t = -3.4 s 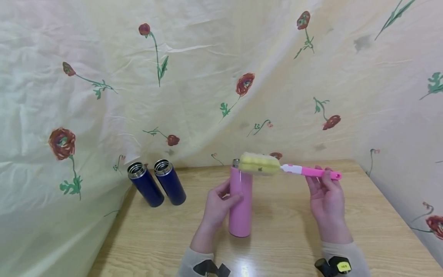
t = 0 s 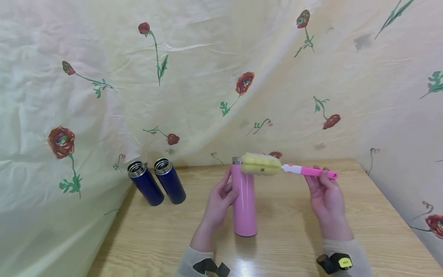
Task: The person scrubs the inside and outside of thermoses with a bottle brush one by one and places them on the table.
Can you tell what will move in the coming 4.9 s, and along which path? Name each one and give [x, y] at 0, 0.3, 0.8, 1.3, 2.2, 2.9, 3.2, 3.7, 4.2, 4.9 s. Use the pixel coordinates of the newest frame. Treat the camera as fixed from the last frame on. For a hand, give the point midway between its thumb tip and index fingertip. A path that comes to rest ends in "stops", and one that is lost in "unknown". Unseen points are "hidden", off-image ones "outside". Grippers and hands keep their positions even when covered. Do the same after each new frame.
pink thermos: [244, 199] [243, 198] [244, 198] [243, 199] [236, 194] [239, 194] [240, 197] [246, 202] [242, 201] [240, 199]
bottle brush with pink handle and yellow sponge: [291, 168] [288, 169] [288, 171] [285, 177] [278, 205] [283, 191] [286, 183] [293, 172] [291, 173] [284, 182]
right hand: [330, 170] [327, 170] [328, 170] [320, 171] [305, 181] [316, 175] [323, 173] [332, 170] [332, 169] [319, 173]

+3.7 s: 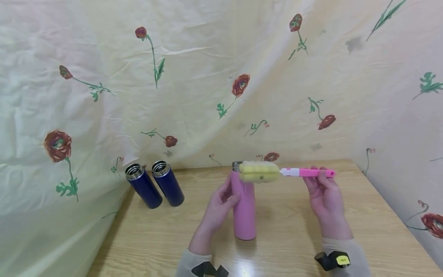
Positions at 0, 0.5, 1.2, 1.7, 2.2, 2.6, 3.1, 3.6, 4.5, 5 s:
pink thermos: [244, 202] [239, 202] [237, 200] [232, 195] [234, 195] [238, 201] [239, 203] [241, 203] [233, 196] [233, 196]
bottle brush with pink handle and yellow sponge: [289, 172] [287, 173] [280, 182] [272, 205] [276, 194] [283, 176] [285, 174] [284, 175] [274, 196] [274, 207]
left hand: [244, 184] [243, 184] [237, 180] [232, 177] [233, 177] [238, 180] [243, 185] [245, 185] [232, 178] [232, 177]
right hand: [328, 170] [327, 169] [315, 173] [298, 181] [307, 176] [320, 171] [324, 170] [322, 170] [304, 177] [300, 181]

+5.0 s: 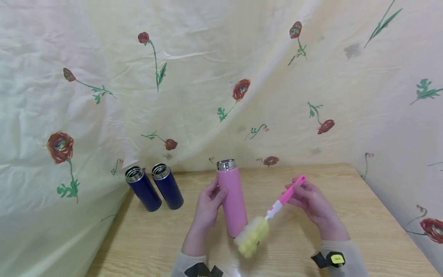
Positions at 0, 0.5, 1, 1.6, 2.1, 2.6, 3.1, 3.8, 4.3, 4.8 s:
pink thermos: [233, 199] [240, 207] [237, 205] [238, 202] [232, 199] [233, 201] [240, 209] [236, 207] [237, 206] [233, 202]
bottle brush with pink handle and yellow sponge: [273, 210] [286, 178] [284, 178] [282, 180] [276, 200] [278, 205] [283, 184] [284, 179] [284, 182] [277, 208]
left hand: [232, 180] [241, 186] [243, 189] [238, 185] [231, 182] [232, 182] [240, 187] [240, 188] [238, 188] [233, 184]
right hand: [299, 185] [322, 175] [320, 176] [316, 177] [304, 182] [304, 184] [315, 177] [321, 177] [318, 179] [302, 186]

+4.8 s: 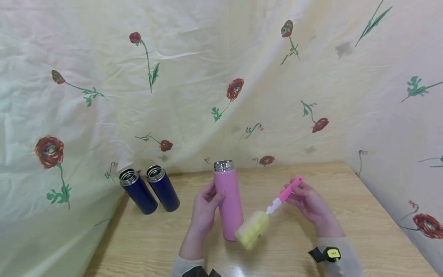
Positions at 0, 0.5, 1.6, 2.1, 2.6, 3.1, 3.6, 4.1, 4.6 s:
pink thermos: [229, 202] [230, 203] [233, 208] [233, 207] [228, 196] [225, 178] [228, 179] [225, 180] [222, 179]
bottle brush with pink handle and yellow sponge: [273, 206] [276, 199] [281, 179] [279, 183] [274, 195] [270, 211] [267, 208] [265, 206] [264, 206]
left hand: [230, 183] [231, 184] [241, 191] [235, 188] [229, 179] [224, 161] [226, 163] [223, 163] [220, 163]
right hand: [297, 184] [303, 181] [317, 175] [313, 176] [301, 180] [303, 191] [304, 197] [302, 197] [301, 197]

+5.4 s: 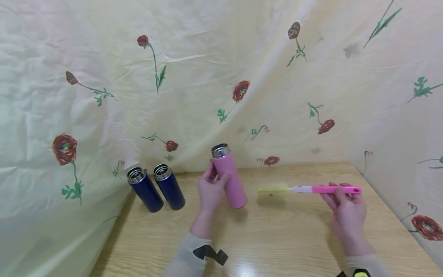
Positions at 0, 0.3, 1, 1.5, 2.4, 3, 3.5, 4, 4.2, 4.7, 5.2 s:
pink thermos: [230, 177] [245, 177] [254, 176] stops
bottle brush with pink handle and yellow sponge: [307, 189] [322, 189] [325, 188] [325, 188] [325, 184] [340, 174] [338, 168] [329, 163] [325, 163] [308, 162] [274, 153]
left hand: [230, 165] [247, 168] [256, 168] [259, 169] [256, 168] [208, 177] [170, 184] [168, 183] [170, 182] [174, 185] [179, 186]
right hand: [346, 185] [367, 188] [370, 190] [370, 190] [371, 187] [393, 184] [392, 177] [384, 171] [379, 170] [361, 166] [322, 147]

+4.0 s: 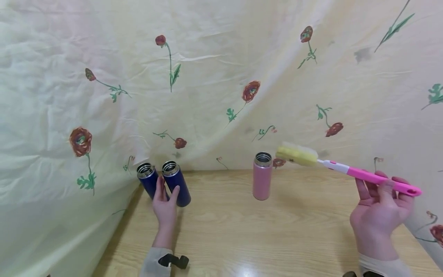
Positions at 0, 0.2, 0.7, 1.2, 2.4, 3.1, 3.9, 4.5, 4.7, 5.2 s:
bottle brush with pink handle and yellow sponge: [341, 168] [336, 167] [319, 166] [284, 156] [187, 142] [188, 140] [175, 156] [176, 162] [177, 168] [177, 166]
left hand: [175, 181] [178, 181] [182, 184] [186, 185] stops
right hand: [399, 178] [394, 177] [375, 172] [334, 151] [201, 114] [196, 114] [173, 139] [175, 150] [177, 160] [180, 162]

